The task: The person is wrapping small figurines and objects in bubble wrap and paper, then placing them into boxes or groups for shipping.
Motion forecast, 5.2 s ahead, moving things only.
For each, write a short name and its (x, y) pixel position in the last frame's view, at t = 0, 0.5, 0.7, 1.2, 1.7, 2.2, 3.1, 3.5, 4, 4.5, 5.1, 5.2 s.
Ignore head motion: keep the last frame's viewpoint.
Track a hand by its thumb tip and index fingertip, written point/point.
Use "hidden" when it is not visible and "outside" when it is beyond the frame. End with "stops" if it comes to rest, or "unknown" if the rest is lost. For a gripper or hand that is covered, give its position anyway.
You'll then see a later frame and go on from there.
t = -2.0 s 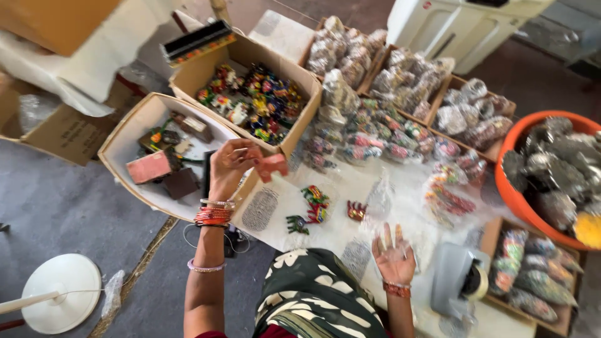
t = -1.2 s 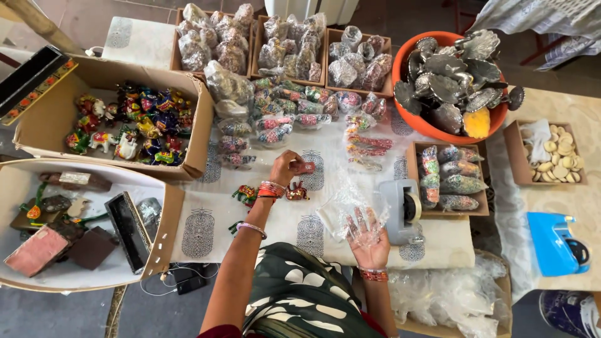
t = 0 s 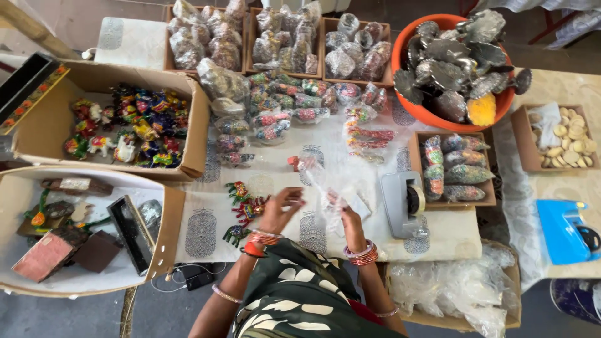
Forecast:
salmon-pink animal figurine: (300, 163) (300, 163) (300, 163) (300, 163) (300, 163) (300, 163) (311, 168) (302, 179) (300, 186) (310, 170) (318, 172) (329, 181)
folded white cloth: (358, 207) (358, 207) (358, 207) (358, 207) (358, 207) (358, 207) (358, 207) (353, 213) (355, 209) (335, 198) (341, 206) (352, 198)
clear plastic wrap sheet: (326, 192) (327, 196) (319, 196) (312, 225) hidden hidden hidden hidden hidden hidden hidden hidden
left hand: (304, 205)/(301, 190) (309, 211)/(307, 202) (299, 208)/(290, 193) (294, 229)/(298, 228) (298, 244)/(292, 245) (286, 243)/(283, 241) (307, 175)/(299, 167) (298, 182)/(291, 179) (289, 188)/(297, 179) (295, 185)/(306, 172) (305, 181)/(316, 169) (314, 185)/(321, 167)
right hand: (344, 208)/(334, 194) (327, 222)/(332, 216) (320, 223)/(325, 222) (320, 230)/(317, 227) (326, 247)/(320, 243) (328, 249)/(323, 247) (343, 236)/(341, 231) (344, 228)/(374, 215) (354, 212)/(351, 207) (309, 218)/(314, 192) (320, 218)/(322, 191) (336, 202)/(341, 177)

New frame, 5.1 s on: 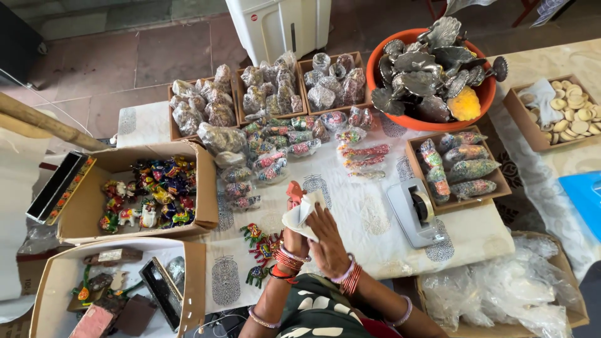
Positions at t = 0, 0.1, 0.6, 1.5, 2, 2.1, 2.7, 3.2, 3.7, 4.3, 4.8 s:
salmon-pink animal figurine: (295, 193) (304, 198) (303, 204) (315, 205) (321, 206) (321, 208) (322, 219) (308, 192) (308, 197) (324, 214) (326, 215)
folded white cloth: (300, 215) (313, 206) (339, 215) (314, 198) (320, 187) (318, 191) (344, 221) (318, 210) (324, 215) (333, 219) (337, 212)
left hand: (293, 206)/(302, 192) (301, 207)/(304, 190) (294, 204)/(301, 190) (311, 211)/(316, 196) (319, 218)/(326, 205) (316, 214)/(324, 203) (306, 213)/(318, 201) (301, 213)/(313, 201) (301, 211)/(318, 205) (324, 224)/(317, 202) (321, 218)/(318, 198)
right hand: (311, 236)/(307, 210) (323, 217)/(323, 193) (362, 216)/(350, 216) (319, 219)/(321, 192) (328, 205)/(333, 180) (323, 213)/(328, 187) (344, 206)/(342, 215) (318, 237)/(318, 211) (316, 243)/(315, 218) (347, 214)/(329, 211) (343, 229)/(327, 232)

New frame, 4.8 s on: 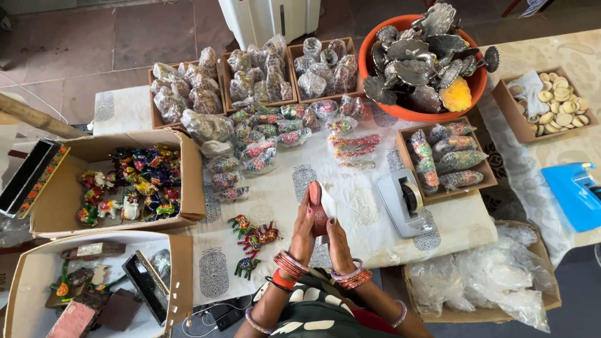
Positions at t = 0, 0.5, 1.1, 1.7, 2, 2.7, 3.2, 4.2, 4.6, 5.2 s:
salmon-pink animal figurine: (316, 207) (310, 198) (318, 211) (302, 229) (295, 209) (302, 223) (304, 220) (297, 208) (294, 203) (312, 190)
folded white cloth: (328, 205) (325, 212) (326, 197) (314, 207) (334, 225) (311, 186) (312, 190) (308, 200) (309, 233) (318, 203)
left hand: (311, 211)/(308, 190) (320, 212)/(300, 184) (314, 215)/(316, 192) (302, 211)/(307, 195) (277, 204)/(296, 201) (289, 203)/(311, 207) (287, 202)/(309, 206) (292, 210)/(316, 194) (264, 199)/(295, 187) (302, 210)/(310, 192)
right hand: (333, 221)/(317, 224) (333, 228)/(318, 218) (335, 213)/(330, 191) (320, 222)/(315, 208) (344, 211)/(335, 208) (320, 206)/(317, 185) (320, 210)/(311, 186) (308, 219)/(300, 203) (320, 243)/(313, 226) (321, 225)/(323, 198)

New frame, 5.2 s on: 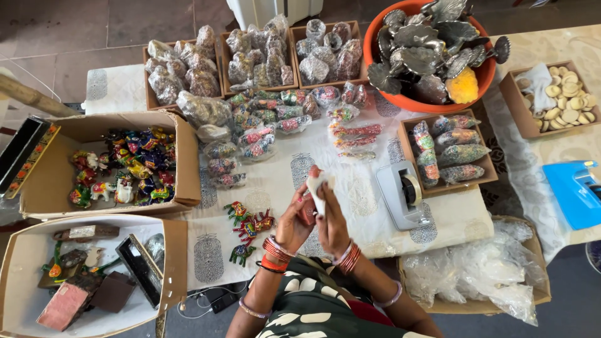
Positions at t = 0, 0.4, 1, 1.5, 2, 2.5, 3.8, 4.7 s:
salmon-pink animal figurine: (313, 178) (306, 175) (307, 182) (314, 190) (318, 193) (311, 193) (320, 191) (313, 184)
folded white cloth: (318, 192) (310, 196) (314, 189) (330, 187) (331, 194) (322, 189) (333, 190) (329, 192)
left hand: (301, 198)/(310, 180) (291, 201)/(299, 178) (309, 200)/(309, 179) (315, 207)/(310, 179) (314, 209)/(312, 185) (314, 207)/(314, 191) (318, 206)/(316, 189) (313, 200)/(309, 181)
right hand: (321, 214)/(323, 187) (315, 220)/(314, 195) (321, 211)/(317, 188) (333, 196)/(322, 187) (337, 186)/(322, 185) (332, 199)/(329, 177) (336, 187)/(325, 179) (335, 189)/(326, 178)

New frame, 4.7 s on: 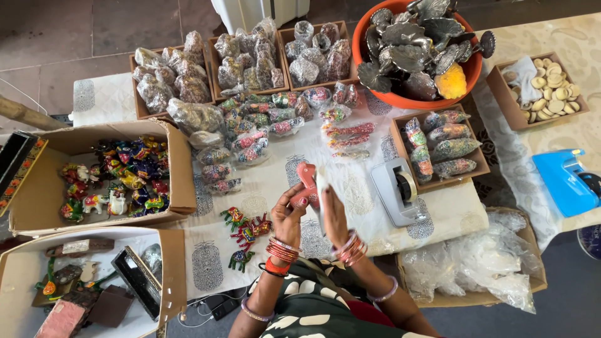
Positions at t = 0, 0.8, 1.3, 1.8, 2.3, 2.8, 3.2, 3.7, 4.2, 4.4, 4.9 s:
salmon-pink animal figurine: (305, 188) (296, 187) (296, 188) (306, 186) (299, 191) (297, 197) (287, 190) (289, 188) (290, 176) (293, 177) (296, 183)
folded white cloth: (321, 194) (315, 201) (314, 203) (321, 201) (311, 201) (312, 198) (295, 219) (301, 191) (299, 200) (299, 203) (302, 205)
left hand: (306, 204)/(301, 185) (296, 202)/(290, 189) (303, 202)/(291, 188) (301, 200)/(299, 184) (304, 213)/(298, 193) (295, 213)/(298, 191) (277, 200)/(284, 179) (272, 197)/(290, 185) (285, 205)/(297, 194) (286, 206)/(298, 195) (282, 201)/(297, 188)
right hand: (326, 192)/(318, 180) (327, 201)/(313, 192) (327, 203)/(314, 191) (327, 205)/(320, 198) (316, 201)/(308, 182) (319, 194)/(314, 177) (305, 233)/(296, 216) (307, 214)/(304, 192) (295, 228)/(289, 207) (294, 230)/(288, 211) (303, 228)/(299, 207)

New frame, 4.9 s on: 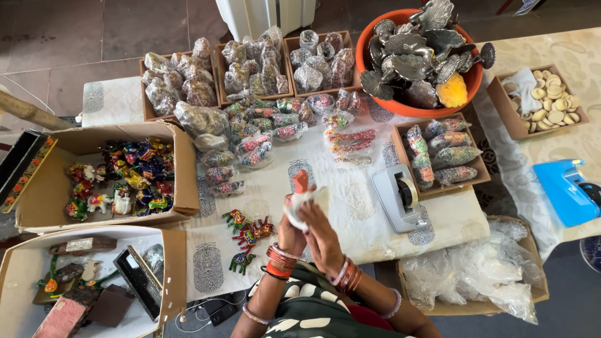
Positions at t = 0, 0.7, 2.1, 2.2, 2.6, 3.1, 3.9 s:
salmon-pink animal figurine: (300, 184) (310, 197) (306, 196) (310, 197) (304, 195) (293, 201) (310, 229)
folded white cloth: (306, 206) (337, 199) (324, 201) (327, 198) (319, 202) (302, 206) (311, 186)
left hand: (286, 201)/(301, 189) (301, 203)/(308, 192) (301, 201)/(310, 194) (305, 203)/(313, 194) (293, 196)/(300, 182) (287, 194)/(302, 187) (309, 210)/(319, 200)
right hand: (307, 228)/(303, 207) (347, 206)/(342, 202) (333, 196)/(323, 187) (336, 192)/(320, 193) (328, 206)/(318, 196) (303, 225)/(304, 203) (314, 205)/(319, 172)

